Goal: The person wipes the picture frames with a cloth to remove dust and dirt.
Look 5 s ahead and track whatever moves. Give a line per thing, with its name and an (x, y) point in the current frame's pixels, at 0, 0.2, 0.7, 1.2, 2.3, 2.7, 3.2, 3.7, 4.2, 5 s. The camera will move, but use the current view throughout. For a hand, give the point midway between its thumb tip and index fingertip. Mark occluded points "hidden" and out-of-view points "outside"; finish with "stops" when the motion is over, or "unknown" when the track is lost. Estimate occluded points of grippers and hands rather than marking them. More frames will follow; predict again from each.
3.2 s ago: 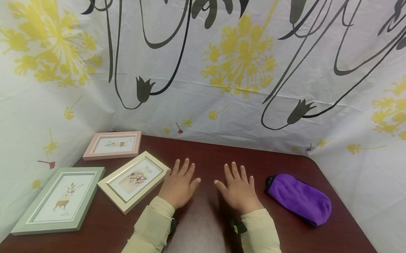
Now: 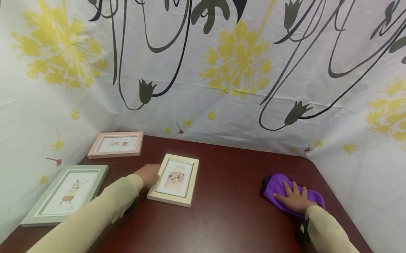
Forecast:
cream picture frame: (174, 179) (183, 181) (189, 182) (190, 184) (200, 189) stops
purple cloth: (292, 195) (287, 195) (260, 189) (247, 192) (219, 180) (217, 194) (217, 194) (218, 197) stops
left hand: (164, 175) (172, 174) (178, 177) (178, 177) (187, 183) stops
right hand: (283, 188) (277, 188) (251, 185) (239, 189) (223, 178) (212, 196) stops

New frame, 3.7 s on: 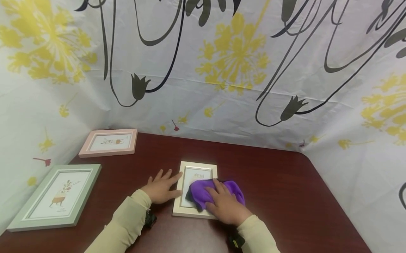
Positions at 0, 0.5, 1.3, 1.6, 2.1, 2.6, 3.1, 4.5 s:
purple cloth: (215, 195) (215, 195) (215, 195) (216, 192) (217, 179) (218, 194) (215, 212) (215, 185)
right hand: (209, 195) (209, 195) (208, 195) (208, 191) (211, 177) (210, 191) (206, 207) (208, 181)

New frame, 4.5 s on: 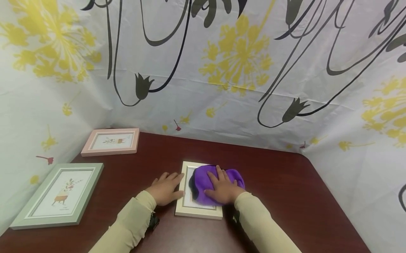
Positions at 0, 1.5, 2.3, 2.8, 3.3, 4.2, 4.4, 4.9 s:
purple cloth: (217, 185) (218, 198) (217, 185) (217, 196) (220, 205) (217, 193) (217, 187) (217, 190)
right hand: (210, 182) (210, 194) (210, 181) (210, 192) (213, 201) (214, 195) (214, 188) (213, 191)

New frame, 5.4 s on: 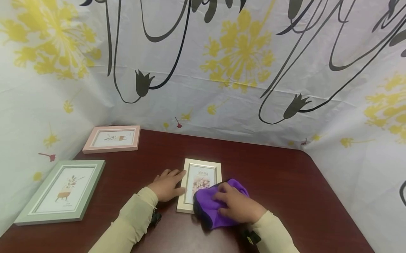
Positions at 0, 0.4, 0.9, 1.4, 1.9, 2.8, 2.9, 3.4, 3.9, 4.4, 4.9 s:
purple cloth: (221, 203) (220, 192) (220, 178) (218, 184) (219, 199) (218, 188) (218, 183) (218, 178) (222, 194) (216, 206) (208, 207)
right hand: (219, 207) (217, 192) (216, 179) (217, 188) (219, 203) (218, 191) (216, 184) (215, 180) (217, 198) (206, 211) (197, 211)

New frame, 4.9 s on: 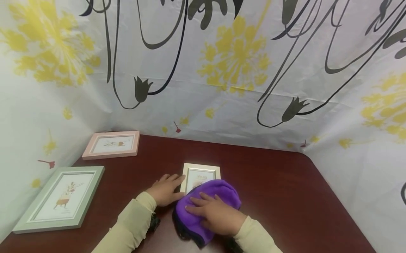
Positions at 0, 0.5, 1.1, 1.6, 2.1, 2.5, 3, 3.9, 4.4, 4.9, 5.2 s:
purple cloth: (207, 211) (219, 207) (210, 214) (215, 207) (218, 202) (218, 206) (213, 190) (209, 204) (215, 184) (210, 159) (203, 178)
right hand: (196, 215) (208, 213) (198, 220) (201, 211) (206, 201) (210, 201) (215, 190) (202, 210) (211, 183) (213, 154) (205, 174)

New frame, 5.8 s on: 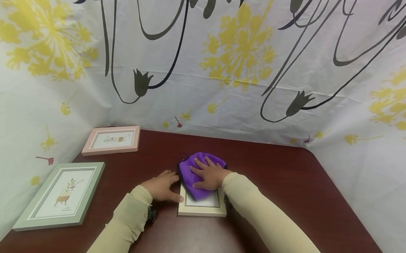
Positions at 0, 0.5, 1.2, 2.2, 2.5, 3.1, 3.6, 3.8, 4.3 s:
cream picture frame: (202, 188) (202, 188) (202, 188) (202, 188) (202, 188) (204, 185) (216, 155) (221, 153) (224, 152)
purple cloth: (202, 174) (206, 176) (212, 198) (278, 184) (281, 185) stops
left hand: (185, 188) (186, 187) (186, 186) (186, 186) (189, 191) (191, 193) (204, 163) (211, 160) (151, 147)
right hand: (196, 177) (200, 178) (208, 203) (277, 177) (272, 184) stops

